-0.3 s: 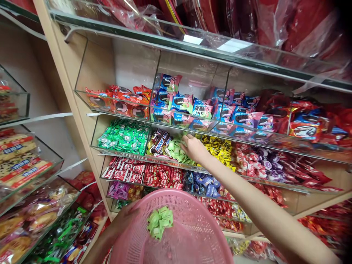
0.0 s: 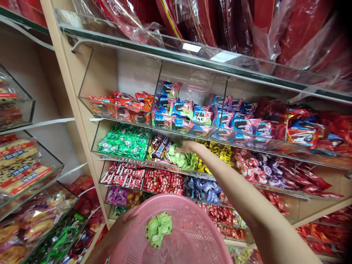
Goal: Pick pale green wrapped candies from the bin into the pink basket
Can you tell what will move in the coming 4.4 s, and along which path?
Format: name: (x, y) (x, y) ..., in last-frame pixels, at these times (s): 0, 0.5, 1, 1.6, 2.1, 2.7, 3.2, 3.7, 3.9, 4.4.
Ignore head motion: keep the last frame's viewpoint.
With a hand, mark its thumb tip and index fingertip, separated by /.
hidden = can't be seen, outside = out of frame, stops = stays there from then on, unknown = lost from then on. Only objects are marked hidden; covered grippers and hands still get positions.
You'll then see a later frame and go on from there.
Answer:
right hand: (173, 152)/(179, 143) (180, 146)/(176, 143) unknown

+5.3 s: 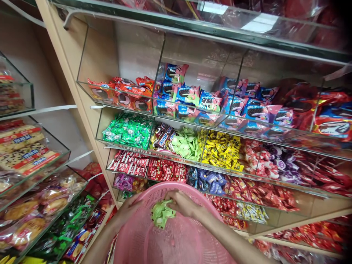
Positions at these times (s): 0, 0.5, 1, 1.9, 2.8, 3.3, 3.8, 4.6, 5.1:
pink plastic basket: (172, 232) (170, 232) (170, 234) (172, 235) (173, 238) stops
pile of pale green wrapped candies: (163, 214) (159, 217) (159, 216) (158, 216) (158, 215) (158, 217) (158, 218) (158, 219) (155, 220)
right hand: (169, 205)/(165, 203) (163, 216)/(161, 214) (163, 212)/(162, 209) (164, 214)/(164, 212) (161, 233)/(161, 217) (162, 223)/(161, 215) unknown

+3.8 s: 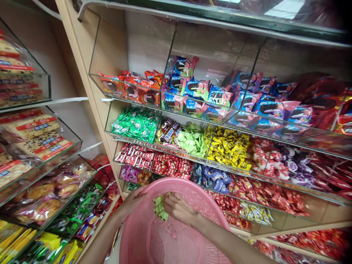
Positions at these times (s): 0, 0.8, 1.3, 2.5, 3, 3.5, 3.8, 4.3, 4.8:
pink plastic basket: (175, 228) (176, 229) (176, 230) (176, 231) (176, 232) (176, 233) (176, 230) (176, 222) (174, 213)

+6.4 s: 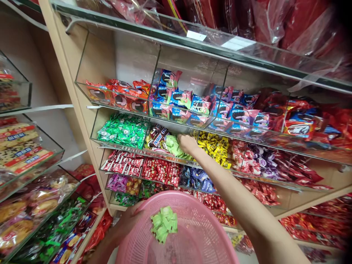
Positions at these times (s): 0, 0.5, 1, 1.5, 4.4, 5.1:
pink plastic basket: (176, 235) (181, 244) (174, 238) (171, 238) (166, 239) (164, 233)
pile of pale green wrapped candies: (164, 224) (169, 237) (163, 230) (160, 227) (156, 224) (154, 224)
left hand: (148, 210)/(154, 201) (149, 222)/(151, 211) (144, 216)/(148, 207) (143, 213)/(147, 205) (139, 210)/(143, 202) (135, 211)/(140, 202)
right hand: (180, 138)/(179, 140) (179, 178)/(173, 174) (174, 184)/(173, 180) (174, 186)/(175, 181) (168, 182)/(174, 177) (162, 175)/(159, 167)

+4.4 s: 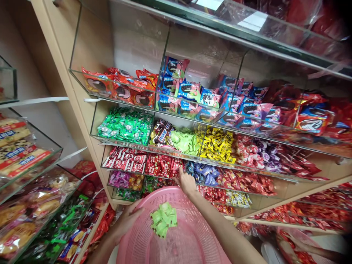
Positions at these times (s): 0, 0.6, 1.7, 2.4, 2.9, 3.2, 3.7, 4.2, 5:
pink plastic basket: (174, 233) (172, 228) (173, 227) (175, 226) (162, 224) (161, 221) (159, 219) (161, 221) (162, 227)
pile of pale green wrapped candies: (163, 219) (161, 219) (162, 217) (166, 211) (149, 209) (146, 210) (145, 211) (147, 212) (148, 209)
left hand: (145, 207)/(148, 199) (142, 208)/(146, 199) (143, 206)/(145, 199) (152, 196)/(155, 189) (175, 170)/(168, 180) (169, 177)/(163, 183) (167, 177)/(160, 184) (169, 178)/(163, 184) (169, 177)/(164, 183)
right hand: (172, 178)/(178, 173) (166, 171)/(162, 163) (167, 170)/(163, 165) (209, 208)/(201, 205) (196, 199)/(188, 194) (196, 184)/(192, 181) (198, 147)/(197, 147) (194, 147)/(192, 147) (196, 145)/(194, 147)

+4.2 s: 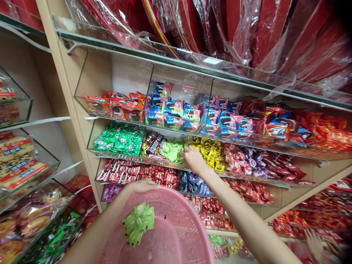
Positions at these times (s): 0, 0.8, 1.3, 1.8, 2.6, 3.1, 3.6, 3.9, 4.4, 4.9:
pink plastic basket: (152, 234) (153, 241) (155, 243) (153, 245) (153, 242) (154, 236) (153, 233) stops
handful of pale green wrapped candies: (181, 155) (183, 156) (159, 209) (158, 220) (156, 226) (162, 222) (161, 219) stops
right hand: (184, 157)/(182, 157) (183, 155)/(182, 156) (164, 216)/(161, 216) (163, 222)/(159, 222) (161, 232)/(156, 216) (164, 214)/(164, 206) (169, 153)/(175, 147) (171, 155)/(174, 148) (172, 153)/(176, 150) (175, 145)/(180, 144)

